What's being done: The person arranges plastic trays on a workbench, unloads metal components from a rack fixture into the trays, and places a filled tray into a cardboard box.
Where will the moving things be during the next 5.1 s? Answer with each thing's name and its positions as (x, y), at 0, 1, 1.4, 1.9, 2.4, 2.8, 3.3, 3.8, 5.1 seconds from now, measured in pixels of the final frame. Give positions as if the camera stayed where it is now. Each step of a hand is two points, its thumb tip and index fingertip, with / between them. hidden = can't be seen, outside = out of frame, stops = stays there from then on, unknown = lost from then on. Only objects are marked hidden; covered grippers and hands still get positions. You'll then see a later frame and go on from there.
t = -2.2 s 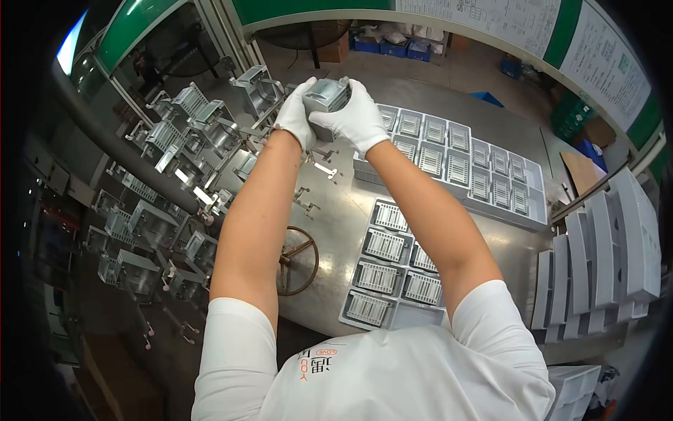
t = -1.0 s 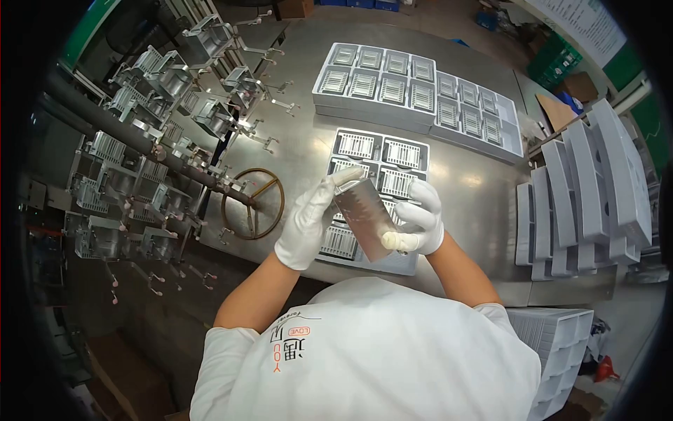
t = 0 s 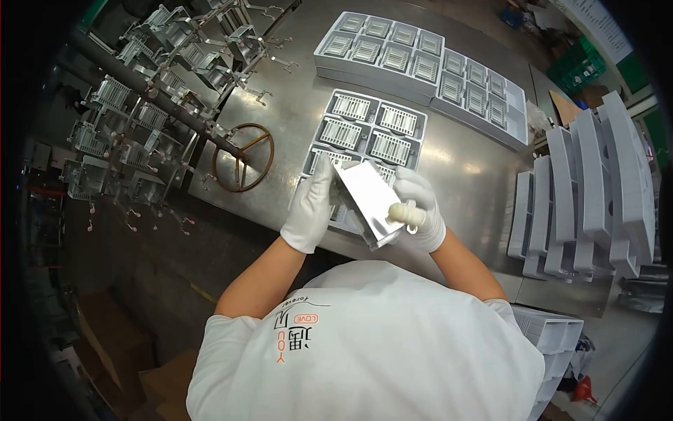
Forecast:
slotted silver metal housing: (368, 202) (368, 217) (368, 217) (368, 217) hidden hidden hidden hidden hidden
gray eight-compartment plastic tray: (630, 168) (630, 168) (632, 169) (369, 141) (366, 156) (373, 153) (399, 168) (382, 192) (382, 192)
metal rack fixture with pole and ring base: (173, 107) (173, 107) (173, 107) (173, 107) (173, 107) (173, 107) (173, 107) (173, 107) (242, 113)
left hand: (327, 160)/(359, 167) (292, 204)/(297, 196) (294, 203)/(295, 190) (268, 193)/(284, 190) (285, 188)/(290, 188) (288, 184)/(296, 191) (340, 207)/(342, 200) (229, 236)/(239, 234) (289, 244)/(299, 248)
right hand: (376, 223)/(385, 202) (535, 138)/(566, 116) (619, 196)/(629, 192) (381, 219)/(389, 220) (374, 157)/(378, 142) (384, 137)/(387, 112) (433, 158)/(428, 126) (352, 89)/(330, 44) unknown

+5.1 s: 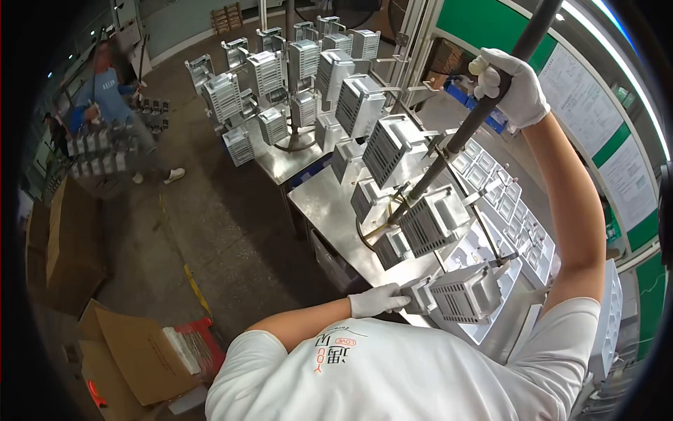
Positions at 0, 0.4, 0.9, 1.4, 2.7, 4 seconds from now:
metal rack fixture with pole and ring base: (426, 184) (412, 185) (377, 171) (384, 152) (411, 131) (397, 136)
slotted silver metal housing: (333, 76) (250, 175) (236, 259) (364, 251) (391, 247) (497, 259)
slotted silver metal housing: hidden (283, 229) (281, 295) hidden hidden (367, 279)
slotted silver metal housing: hidden (320, 239) (336, 267) hidden (383, 232) (383, 232)
slotted silver metal housing: (361, 104) (310, 193) (343, 217) (420, 188) (418, 183) (418, 183)
slotted silver metal housing: hidden (372, 258) (390, 241) hidden (414, 198) (414, 198)
slotted silver metal housing: (396, 151) (395, 222) (428, 187) (452, 142) stops
slotted silver metal housing: (391, 248) (417, 266) (432, 220) hidden (437, 172) (437, 172)
slotted silver metal housing: (434, 220) (462, 247) (471, 169) hidden (467, 126) (467, 126)
left hand: (405, 299)/(403, 305) (311, 280)/(315, 280) (248, 231)/(270, 229) (312, 231)/(314, 224) (386, 204)/(349, 200) (339, 211)/(346, 191)
right hand: (484, 50)/(476, 62) (507, 60)/(491, 76) outside/(398, 9) outside/(411, 8) (370, 264)/(443, 200) (493, 272)/(499, 284)

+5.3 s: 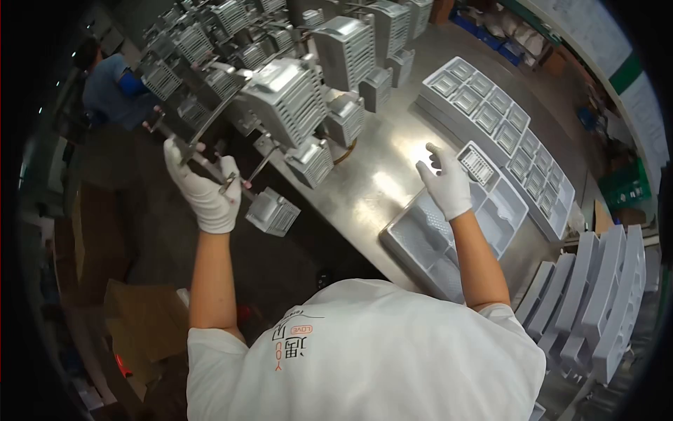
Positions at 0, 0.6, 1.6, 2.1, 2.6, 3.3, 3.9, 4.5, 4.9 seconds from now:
metal rack fixture with pole and ring base: (289, 68) (276, 88) (292, 67) (303, 63) stops
slotted silver metal housing: (272, 213) (269, 212) (374, 232) (493, 203) (510, 186) (507, 200) stops
slotted silver metal housing: (311, 162) (311, 162) (311, 162) (311, 162) (310, 162) (307, 163) (311, 165) (341, 181) (398, 203)
left hand: (225, 162)/(178, 138) (257, 191)/(280, 193) (253, 200)/(274, 203) (278, 178)/(289, 176) (288, 141)/(306, 146) (288, 144)/(305, 145) (285, 151)/(298, 154) (278, 144)/(293, 146) (279, 142)/(294, 145)
right hand: (422, 168)/(430, 146) (265, 234)/(287, 189) (386, 248)/(374, 261) (479, 225)/(517, 200) (512, 197)/(523, 171) (396, 174)/(409, 144) (297, 179)/(325, 144) (334, 195)/(348, 166) (414, 204)/(405, 224)

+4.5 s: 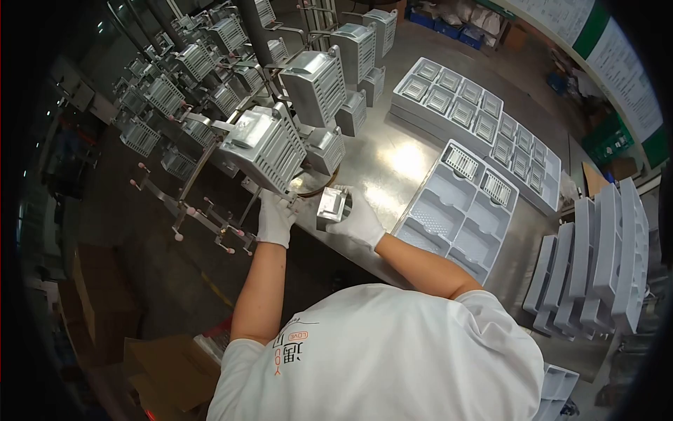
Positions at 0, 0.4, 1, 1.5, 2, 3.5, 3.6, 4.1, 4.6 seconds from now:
slotted silver metal housing: (334, 207) (395, 222) (451, 195) (445, 180) (449, 186) stops
slotted silver metal housing: (263, 147) (263, 147) (263, 147) (261, 148) (249, 139) (499, 204) (505, 198) (486, 209) (488, 213)
left hand: (267, 183)/(282, 182) (268, 181)/(282, 181) (264, 177)/(271, 183) (207, 138)/(254, 142) (226, 116)/(263, 117) (297, 173)/(311, 177) (290, 164)/(316, 170) (298, 127)/(318, 130) (302, 140)/(316, 137)
right hand: (331, 222)/(338, 192) (409, 219)/(406, 242) (453, 203)/(475, 192) (448, 193)/(454, 169) (255, 175)/(276, 98) (499, 216)/(510, 203) (501, 212)/(516, 182) (492, 216)/(498, 187) (322, 162)/(343, 117)

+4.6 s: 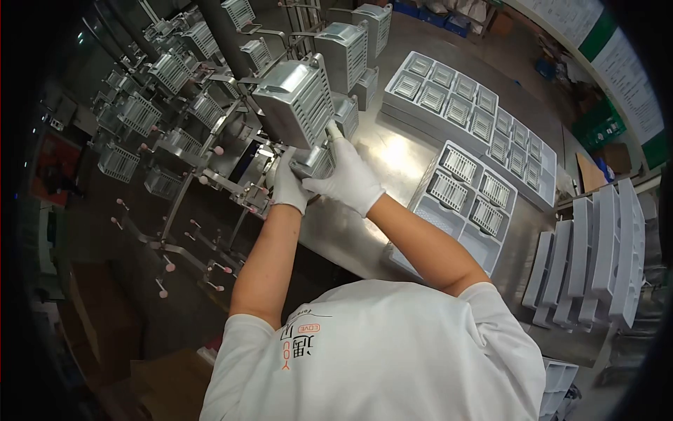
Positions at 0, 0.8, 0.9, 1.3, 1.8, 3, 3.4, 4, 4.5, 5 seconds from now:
metal rack fixture with pole and ring base: (258, 111) (253, 104) (252, 104) (245, 105) (261, 111) (252, 111) (261, 114) (282, 104) (246, 99) (246, 99)
slotted silver metal housing: (312, 163) (338, 172) (349, 183) (414, 239) (440, 209) hidden hidden (431, 220) stops
slotted silver metal housing: (294, 102) (294, 102) (294, 102) (294, 102) (294, 102) (313, 124) (399, 216) (495, 247) (470, 244) (478, 247)
slotted silver metal housing: (344, 116) (344, 116) (344, 116) (344, 116) (344, 116) (344, 116) (344, 116) (344, 116) (339, 130) (339, 122)
left hand: (290, 152)/(305, 147) (283, 157)/(299, 157) (282, 157)/(298, 157) (284, 155)/(297, 159) (237, 147)/(260, 143) (254, 83)/(276, 95) (247, 82)/(261, 100) (331, 155)/(316, 131) (304, 117)/(320, 119) (323, 111)/(335, 111)
right hand: (315, 181)/(334, 129) (326, 197)/(346, 164) (338, 202)/(354, 173) (421, 256)/(430, 272) (442, 222)/(454, 181) (301, 164)/(332, 98) (399, 245)/(397, 244) (491, 258)/(503, 230) (468, 247)/(475, 213) (339, 141)/(362, 99)

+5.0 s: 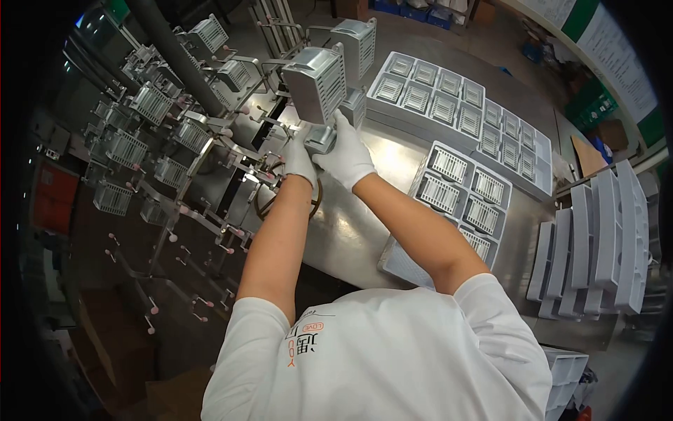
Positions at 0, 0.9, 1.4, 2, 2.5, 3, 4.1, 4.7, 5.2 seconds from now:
gray eight-compartment plastic tray: (632, 237) (632, 237) (632, 237) (632, 237) (632, 237) (632, 237) (632, 237) (634, 233) (537, 158)
metal rack fixture with pole and ring base: (224, 124) (225, 125) (227, 128) (227, 128) (227, 128) (226, 124) (232, 131) (232, 142) (228, 125)
slotted silver metal housing: (320, 138) (370, 209) (422, 255) (413, 261) stops
slotted silver metal housing: (316, 83) (316, 83) (316, 83) (314, 83) (319, 70) (370, 144) (460, 279) stops
left hand: (303, 127)/(316, 125) (304, 126)/(311, 130) (270, 113)/(299, 112) (269, 68)/(296, 74) (289, 54)/(309, 68) (288, 48)/(298, 65) (286, 49)/(296, 67) (276, 48)/(289, 68) (282, 50)/(290, 65)
right hand: (320, 158)/(340, 112) (388, 231)/(372, 222) (424, 272)/(432, 230) (383, 194)/(397, 134) (304, 95)/(339, 53) (362, 164)/(382, 116) (459, 292)/(466, 254) (635, 268)/(652, 267) (546, 284)/(551, 273)

